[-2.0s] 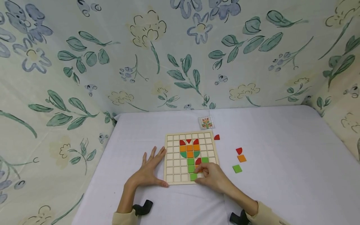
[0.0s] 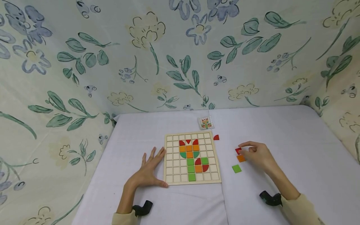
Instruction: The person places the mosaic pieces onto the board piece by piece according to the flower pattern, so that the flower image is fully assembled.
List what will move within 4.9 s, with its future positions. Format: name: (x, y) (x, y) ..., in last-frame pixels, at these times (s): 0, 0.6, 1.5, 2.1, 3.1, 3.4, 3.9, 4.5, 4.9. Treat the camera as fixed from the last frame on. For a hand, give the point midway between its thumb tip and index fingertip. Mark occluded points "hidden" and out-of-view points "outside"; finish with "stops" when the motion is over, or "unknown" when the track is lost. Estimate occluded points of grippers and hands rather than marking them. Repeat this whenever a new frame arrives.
red quarter-circle tile: (238, 151) (238, 151) (231, 151) (230, 150) (187, 163) (185, 163) stops
right hand: (244, 150) (245, 151) (234, 152) (232, 151) (189, 165) (186, 165) stops

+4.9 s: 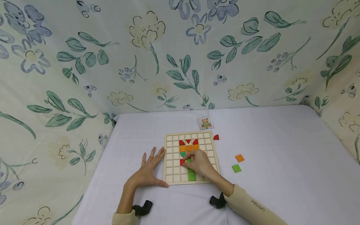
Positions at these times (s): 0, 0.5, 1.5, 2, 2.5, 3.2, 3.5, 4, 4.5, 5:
orange square tile: (239, 158) (239, 158) (239, 158) (235, 158) (228, 153) (187, 168) (185, 170) (184, 169) stops
right hand: (186, 163) (206, 154) (246, 158) (241, 159) (232, 155) (192, 170) (190, 171) (188, 172) (187, 171) (185, 171)

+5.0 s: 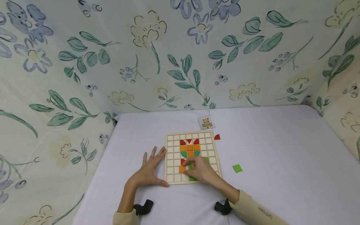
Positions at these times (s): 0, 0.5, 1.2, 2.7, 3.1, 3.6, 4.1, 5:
red quarter-circle tile: (217, 137) (217, 137) (217, 137) (217, 137) (217, 137) (217, 138) (219, 143) (220, 145)
right hand: (186, 171) (186, 171) (187, 171) (227, 140) (225, 137) (222, 138) (224, 143) (224, 143)

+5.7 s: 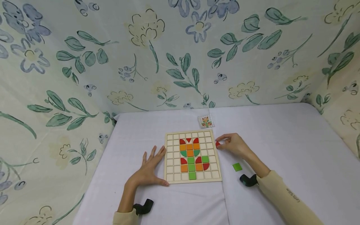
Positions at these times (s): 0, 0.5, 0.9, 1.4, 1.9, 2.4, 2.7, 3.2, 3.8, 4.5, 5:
red quarter-circle tile: (218, 144) (218, 145) (218, 143) (218, 143) (219, 141) (193, 155) (179, 168) stops
right hand: (221, 144) (221, 146) (223, 145) (223, 145) (222, 143) (197, 158) (183, 170) stops

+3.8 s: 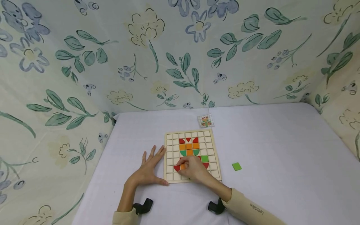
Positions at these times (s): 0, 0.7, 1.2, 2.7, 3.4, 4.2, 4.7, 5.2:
green square tile: (237, 166) (237, 166) (237, 166) (237, 166) (237, 166) (222, 157) (188, 160) (178, 161)
right hand: (180, 170) (180, 169) (180, 169) (243, 167) (241, 168) (226, 159) (191, 163) (182, 162)

